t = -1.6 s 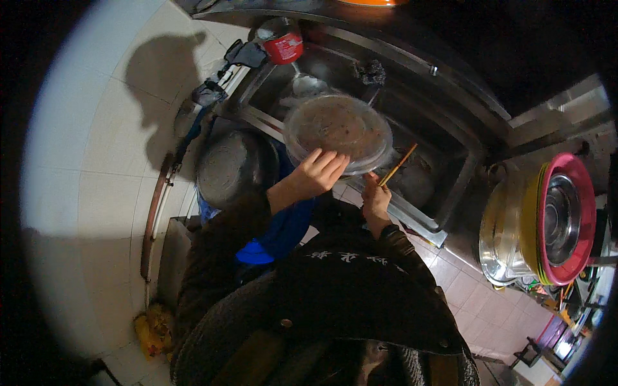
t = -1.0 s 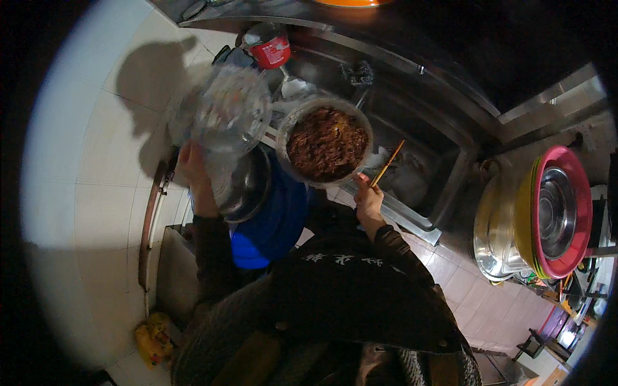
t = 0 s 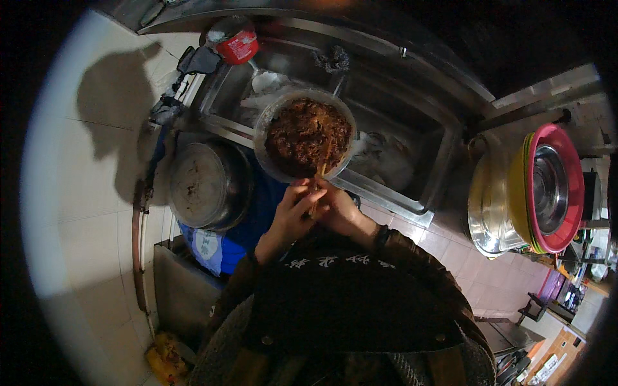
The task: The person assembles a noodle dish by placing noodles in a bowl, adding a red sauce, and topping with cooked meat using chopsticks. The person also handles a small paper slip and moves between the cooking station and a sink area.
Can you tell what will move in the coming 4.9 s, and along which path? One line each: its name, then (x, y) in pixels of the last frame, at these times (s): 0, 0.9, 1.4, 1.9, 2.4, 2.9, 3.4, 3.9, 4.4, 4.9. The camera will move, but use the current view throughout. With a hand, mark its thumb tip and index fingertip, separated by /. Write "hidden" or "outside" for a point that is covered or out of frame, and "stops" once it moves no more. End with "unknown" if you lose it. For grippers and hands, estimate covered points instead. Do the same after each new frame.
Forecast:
pair of wooden chopsticks: (321, 174) (276, 136) (284, 149) (283, 132) (271, 154) (264, 142) (276, 147) (259, 137) (263, 145) (242, 146)
left hand: (322, 208)/(321, 189) (271, 131)/(278, 128) (282, 146)/(289, 144) (274, 129)/(283, 126) (267, 143)/(276, 146) (253, 137)/(262, 135) (273, 140)/(281, 139) (246, 137)/(257, 132) (254, 140)/(262, 136) (228, 141)/(241, 138)
right hand: (322, 175)/(304, 181) (335, 172)/(334, 172) stops

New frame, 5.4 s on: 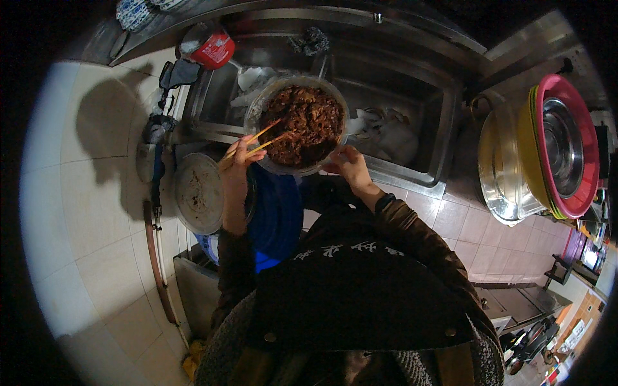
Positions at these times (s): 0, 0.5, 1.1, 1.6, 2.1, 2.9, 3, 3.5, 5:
pair of wooden chopsticks: (252, 146) (257, 145) (224, 128) (252, 89) (555, 229) (563, 320) (562, 319) (556, 337) (523, 352)
clump of brown cooked meat: hidden (295, 123) (274, 93) (314, 75) (544, 229) (560, 346) (558, 345) (552, 356) (525, 359)
left hand: (240, 143)/(248, 137) (243, 143)/(256, 137) (205, 129)/(221, 120) (222, 84)/(246, 78) (569, 219)/(563, 220) (568, 317)/(562, 320) (567, 318)/(562, 321) (559, 336)/(555, 338) (524, 355)/(523, 353)
right hand: (333, 155)/(331, 153) (333, 155)/(332, 153) (334, 154)/(334, 153) (396, 164)/(381, 165) (539, 257)/(539, 243) (534, 331)/(540, 324) (536, 330)/(541, 324) (538, 328)/(543, 322) (517, 333)/(519, 331)

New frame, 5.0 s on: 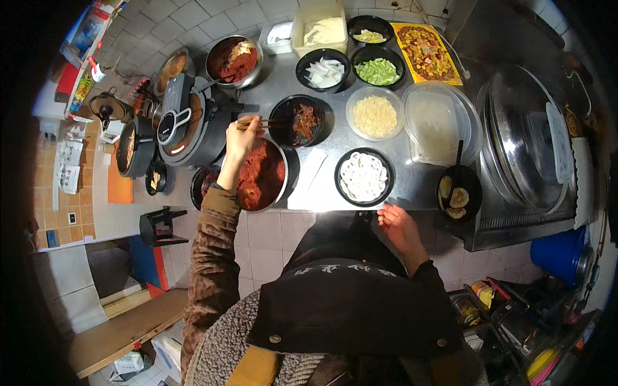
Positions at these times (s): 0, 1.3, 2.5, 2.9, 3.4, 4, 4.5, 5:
pair of wooden chopsticks: (266, 124) (271, 123) (270, 147) (275, 157) (271, 147) (278, 146) (271, 155) (273, 127)
black bowl of white noodles: (364, 177) (364, 175) (330, 153) (332, 154) (330, 158) (333, 160) (334, 160) (354, 165)
left hand: (257, 116)/(260, 118) (257, 119)/(264, 120) (247, 134)/(260, 137) (253, 150)/(264, 149) (236, 136)/(254, 140) (242, 135)/(259, 139) (244, 147)/(255, 145) (260, 123)/(267, 125)
right hand: (395, 206)/(384, 209) (376, 202)/(378, 191) (355, 180)/(349, 170) (355, 185)/(352, 170) (355, 188)/(350, 174) (356, 189)/(352, 175) (357, 187)/(353, 175) (374, 198)/(372, 186)

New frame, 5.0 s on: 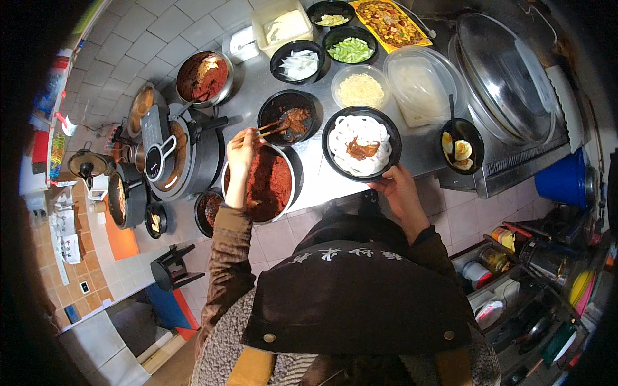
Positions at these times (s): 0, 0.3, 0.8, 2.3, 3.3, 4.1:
pair of wooden chopsticks: (263, 131) (255, 129) (243, 129) (289, 160) (256, 146) (265, 133)
black bowl of white noodles: (361, 143) (363, 145) (355, 144) (344, 142) (348, 142) (375, 152)
left hand: (249, 130)/(256, 131) (239, 126)/(247, 127) (222, 137)/(231, 133) (275, 163)/(284, 157) (225, 150)/(237, 143) (259, 130)/(265, 130)
right hand: (386, 171)/(380, 161) (388, 174)/(382, 162) (381, 171)/(375, 159) (374, 167)/(366, 156) (378, 169)/(369, 157) (400, 182)/(394, 171)

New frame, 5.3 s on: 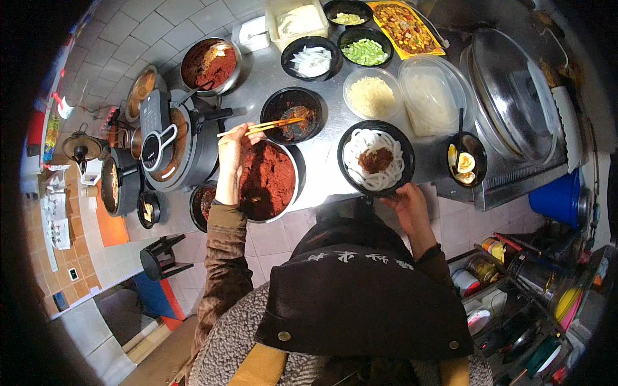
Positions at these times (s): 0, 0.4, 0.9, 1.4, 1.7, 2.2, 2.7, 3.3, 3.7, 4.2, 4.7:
pair of wooden chopsticks: (263, 127) (253, 124) (291, 144) (293, 124) (304, 128) stops
black bowl of white noodles: (376, 158) (367, 154) (362, 148) (382, 150) (400, 153) (408, 140) (398, 143) (364, 127) (381, 123) (397, 92) (366, 79)
small white paper slip: (320, 165) (320, 165) (320, 165) (320, 165) (320, 165) (320, 165) (324, 162) (391, 185) (403, 176) (382, 136) (362, 121)
metal spoon: (194, 93) (194, 93) (194, 93) (194, 93) (194, 93) (194, 93) (194, 93) (194, 93) (194, 93) (194, 94) (199, 81)
left hand: (243, 125)/(252, 125) (228, 129)/(236, 125) (265, 141)/(275, 136) (294, 138)/(291, 125) (281, 157)/(284, 142) (314, 195)/(304, 186) (314, 183)/(307, 183) (367, 186)/(361, 186) (343, 177)/(338, 175) (186, 98)/(185, 98) (199, 87)/(196, 90)
right hand: (400, 189)/(395, 176) (392, 184)/(387, 171) (388, 180)/(382, 164) (404, 183)/(399, 172) (420, 187)/(415, 177) (428, 176)/(419, 168) (425, 174)/(416, 163) (403, 156)/(389, 152) (415, 150)/(396, 141) (423, 127)/(412, 111) (399, 105)/(386, 91)

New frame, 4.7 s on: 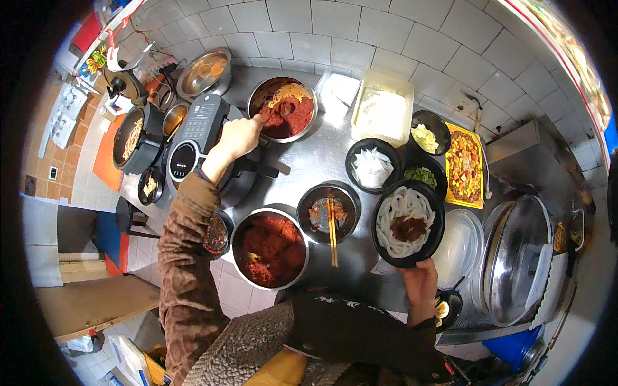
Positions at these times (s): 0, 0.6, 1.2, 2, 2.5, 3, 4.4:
black bowl of white noodles: (408, 223) (409, 219) (366, 106) (339, 83) (338, 83) (342, 86) (338, 156)
small white paper slip: (383, 267) (386, 261) (351, 158) (325, 123) (324, 124) (329, 129) (340, 216)
metal spoon: (265, 118) (285, 129) (282, 134) (292, 143) (293, 140) (290, 138) (300, 166)
left hand: (261, 125)/(256, 124) (287, 145)/(286, 145) (290, 144)/(288, 144) (292, 155)/(293, 146) (303, 146)/(301, 146) (283, 145)/(291, 144) (279, 205)/(278, 191)
right hand: (419, 263)/(417, 241) (422, 255)/(416, 235) (384, 142)/(376, 131) (349, 110)/(348, 105) (348, 110)/(349, 106) (354, 114)/(351, 111) (364, 188)/(355, 180)

